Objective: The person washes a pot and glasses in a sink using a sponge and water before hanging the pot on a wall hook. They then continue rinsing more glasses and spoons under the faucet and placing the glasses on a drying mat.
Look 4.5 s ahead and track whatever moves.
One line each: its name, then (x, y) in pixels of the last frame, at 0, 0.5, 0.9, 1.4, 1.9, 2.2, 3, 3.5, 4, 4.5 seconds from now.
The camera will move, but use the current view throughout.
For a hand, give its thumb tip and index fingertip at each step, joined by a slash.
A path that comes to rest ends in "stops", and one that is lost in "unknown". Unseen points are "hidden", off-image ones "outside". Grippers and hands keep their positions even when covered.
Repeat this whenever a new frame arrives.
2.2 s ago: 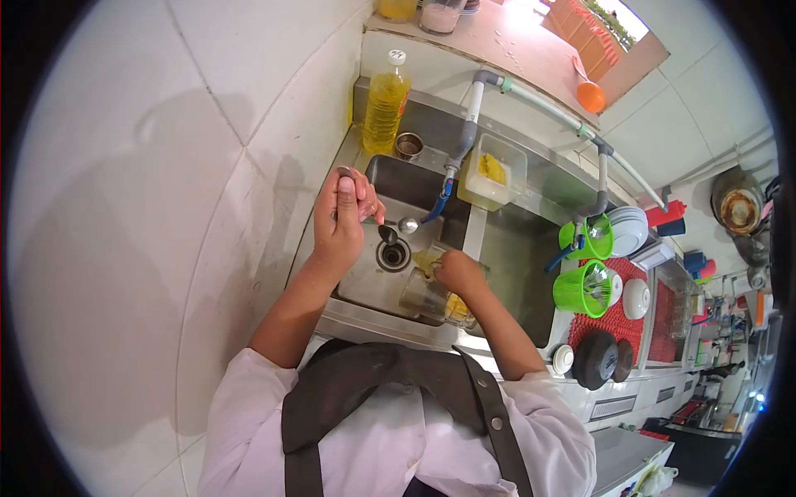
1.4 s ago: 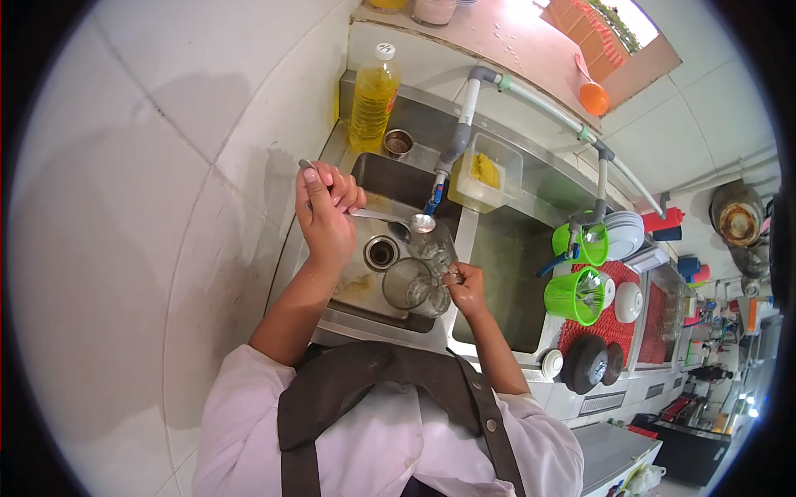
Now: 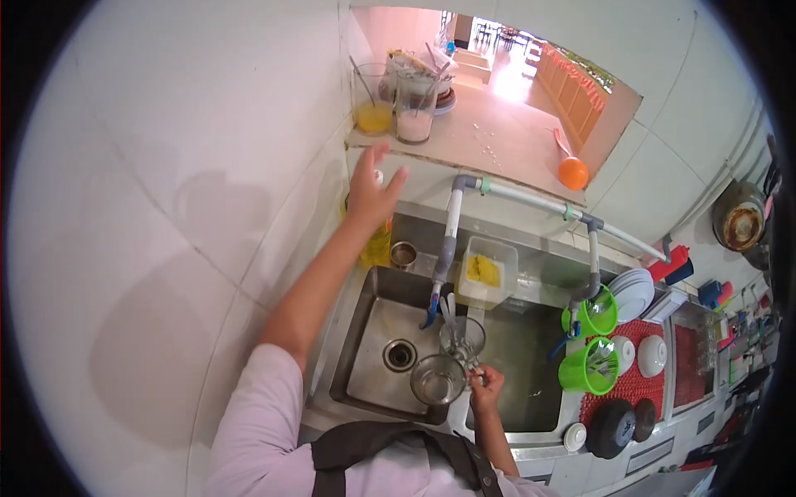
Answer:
pair of clear glass mugs: (449, 362) (482, 364) (487, 347) (477, 359) (482, 354) (491, 349) (482, 364) (488, 355) (506, 348) (514, 359)
glass mug with pink drink residue: (415, 107) (415, 107) (415, 107) (415, 107) (415, 107) (415, 107) (415, 107) (416, 116) (448, 120) (502, 126)
bunch of metal spoons: (453, 326) (489, 326) (494, 311) (485, 332) (486, 317) (493, 316) (485, 328) (491, 320) (511, 316) (523, 326)
long metal spoon: (432, 87) (422, 99) (451, 165) (501, 311) hidden hidden hidden hidden hidden hidden
long metal spoon: (362, 81) (362, 81) (362, 81) (362, 81) (372, 88) (378, 50) (494, 320) hidden hidden hidden
left hand: (410, 170)/(392, 148) (444, 53)/(435, 56) outside/(442, 0) (502, 298)/(503, 289) (366, 58)/(355, 61) (367, 9)/(365, 15) (505, 255)/(508, 232) (438, 96)/(422, 84) (469, 103)/(461, 98) (522, 120)/(505, 81)
right hand: (471, 374)/(472, 381) (500, 374)/(500, 384) (506, 358)/(509, 367) (500, 369)/(498, 374) (501, 367)/(503, 372) (507, 363)/(507, 369) (503, 376)/(506, 386) (507, 368)/(510, 378) (522, 361)/(525, 371) (527, 372)/(529, 380)

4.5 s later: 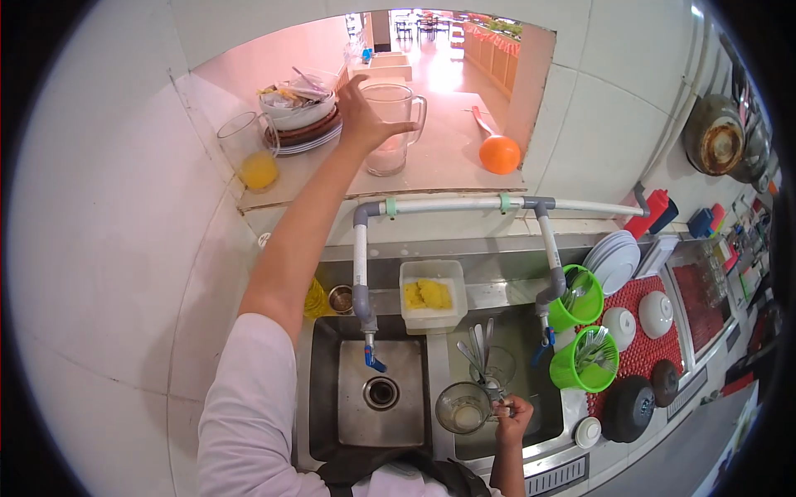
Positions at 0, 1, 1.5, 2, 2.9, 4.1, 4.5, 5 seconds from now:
pair of clear glass mugs: (478, 393) (467, 389) (469, 388) (469, 388) (511, 409) (528, 411) (527, 441) outside
glass mug with pink drink residue: (388, 132) (377, 126) (377, 126) (377, 126) (379, 114) (348, 327) (374, 443) (373, 414)
glass mug with orange juice residue: (250, 153) (257, 159) (279, 148) (324, 141) (332, 138) (304, 269) (351, 406) (361, 365)
bunch of metal spoons: (480, 354) (467, 350) (471, 349) (471, 350) (515, 371) (530, 370) (524, 399) (543, 463)
left hand: (405, 117)/(367, 80) (263, 135)/(245, 121) (277, 133)/(275, 130) (320, 121)/(310, 123) (423, 124)/(357, 126) (295, 316)/(296, 318) (350, 427)/(348, 422) (379, 397)/(370, 400)
right hand: (497, 404)/(501, 412) (488, 399)/(498, 411) (490, 398)/(499, 410) (490, 398)/(497, 411) (533, 417)/(535, 425) (553, 415)/(557, 423) (549, 446)/(553, 451) outside

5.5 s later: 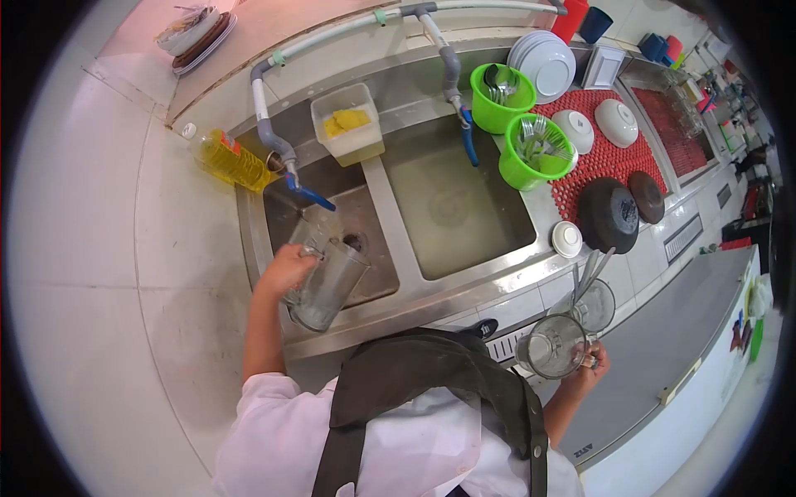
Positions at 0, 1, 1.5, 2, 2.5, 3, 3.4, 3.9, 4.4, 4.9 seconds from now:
pair of clear glass mugs: (568, 331) (724, 310) (743, 270) (744, 179) (722, 136) (715, 126) (716, 127) (719, 132) (724, 126) (710, 128)
glass mug with pink drink residue: (328, 286) (741, 242) (746, 198) (720, 144) (687, 120) (675, 118) stops
glass mug with orange juice residue: (313, 239) (747, 216) (749, 178) (718, 130) (683, 114) (670, 114) stops
bunch of metal spoons: (587, 278) (723, 298) (741, 266) (740, 166) (710, 126) (703, 119) (697, 127) (725, 119) (715, 106) (706, 94)
left hand: (317, 260)/(313, 266) (733, 231)/(732, 230) (742, 187)/(741, 188) (716, 140)/(714, 140) (682, 121)/(683, 124) (671, 124)/(670, 124) (701, 124)/(696, 122) (733, 115)/(731, 118) (709, 86)/(708, 86) (712, 139)/(712, 138)
right hand: (586, 349)/(585, 356) (727, 319)/(725, 323) (746, 277)/(744, 279) (748, 185)/(748, 185) (726, 138)/(726, 139) (718, 126)/(720, 127) (719, 128)/(720, 130) (722, 133)/(723, 135) (728, 129)/(730, 131) (713, 129)/(712, 128)

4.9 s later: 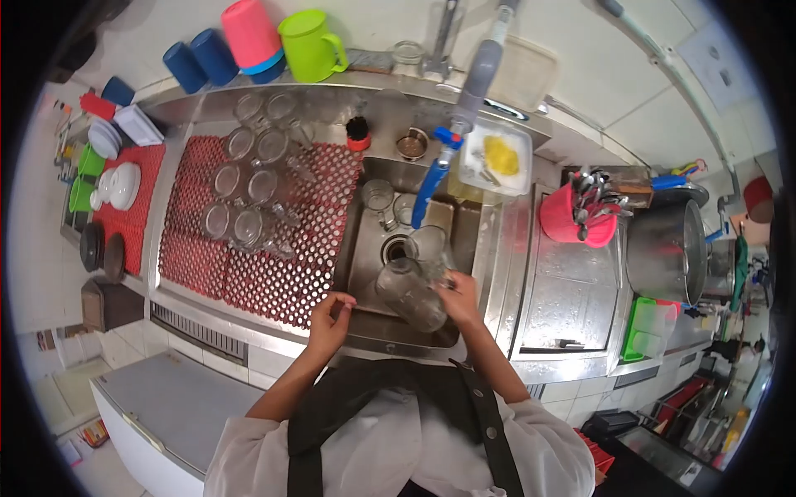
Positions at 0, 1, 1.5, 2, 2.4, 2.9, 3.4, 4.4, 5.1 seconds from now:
pair of clear glass mugs: (418, 278) (389, 273) (395, 271) (396, 260) (389, 260) (383, 277) (387, 273) (405, 290) (401, 280)
yellow sponge: (501, 155) (501, 155) (496, 155) (491, 155) (461, 208) (416, 285) (405, 281) (386, 274) (382, 268)
left hand: (352, 304)/(355, 300) (407, 279)/(406, 283) (413, 296)/(406, 295) (389, 285)/(384, 282) (379, 273)/(369, 278) (395, 311)/(385, 288) (397, 320)/(391, 294) (408, 332)/(402, 305) (403, 326)/(402, 306)
right hand: (434, 286)/(437, 285) (403, 303)/(402, 290) (486, 156)/(494, 151) (492, 174)/(498, 167) (492, 156)/(492, 142) (413, 295)/(416, 278) (388, 311)/(383, 309) (394, 273)/(390, 274) (389, 271)/(381, 266)

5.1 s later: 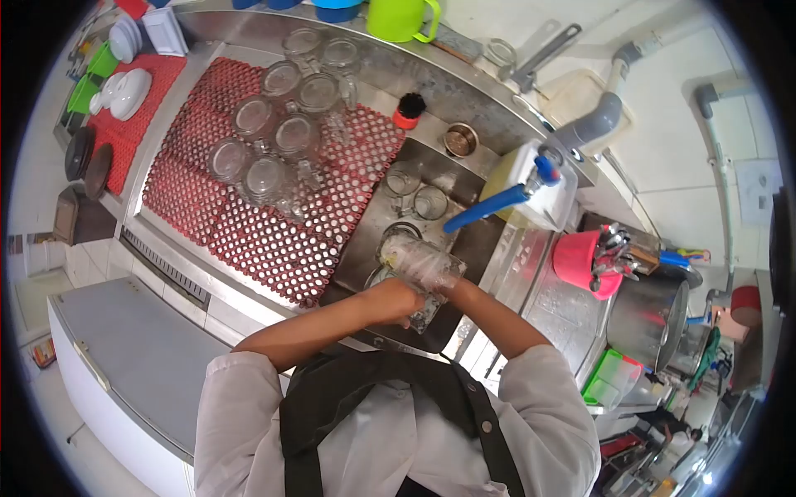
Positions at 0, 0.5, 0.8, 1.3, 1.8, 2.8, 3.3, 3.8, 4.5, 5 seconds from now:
pair of clear glass mugs: (415, 280) (411, 276) (403, 270) (416, 281) (423, 269) (431, 263) (412, 277) (407, 278) (417, 257) (411, 257)
yellow sponge: (393, 258) (398, 261) (440, 268) (448, 267) (539, 187) (546, 186) stops
blue faucet hose: (485, 207) (485, 207) (485, 207) (485, 207) (485, 207) (485, 207) (485, 207) (485, 207) (480, 211) (464, 212)
left hand: (405, 327)/(409, 307) (406, 322)/(406, 304) (403, 319)/(406, 300) (412, 331)/(414, 307) (432, 319)/(417, 290) (444, 285)/(424, 266) (427, 304)/(410, 286) (423, 304)/(412, 284) (433, 290)/(416, 275) (430, 297)/(411, 285)
right hand: (401, 264)/(393, 256) (407, 262)/(400, 253) (434, 263)/(439, 259) (438, 248)/(426, 250) (567, 185)/(562, 181) (551, 190)/(552, 171) (440, 211)/(435, 214) (405, 204)/(407, 204) (429, 232)/(432, 230) (421, 223)/(430, 226)

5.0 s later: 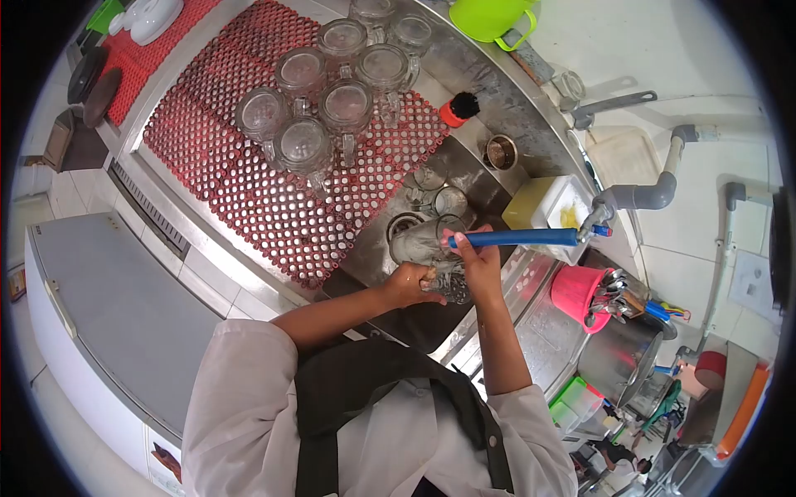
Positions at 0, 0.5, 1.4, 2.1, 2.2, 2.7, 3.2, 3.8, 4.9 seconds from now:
pair of clear glass mugs: (430, 258) (434, 256) (409, 273) (430, 262) (431, 260) (427, 253) (430, 247) (432, 248) (435, 252)
blue faucet hose: (512, 237) (526, 235) (523, 237) (517, 240) (518, 239) (521, 244) stops
left hand: (442, 303)/(425, 286) (441, 302)/(422, 285) (445, 276)/(441, 256) (439, 298)/(417, 289) (438, 298)/(416, 288) (435, 283)/(414, 278) (436, 274)/(413, 271) (443, 270)/(421, 268) (449, 283)/(429, 266)
right hand: (459, 233)/(465, 236) (473, 234)/(484, 235) (459, 245)/(466, 247) (464, 239)/(464, 235) (465, 242)/(466, 237) (469, 252)/(471, 248) (479, 266)/(482, 264) (474, 255)/(477, 249) (476, 256)/(477, 254)

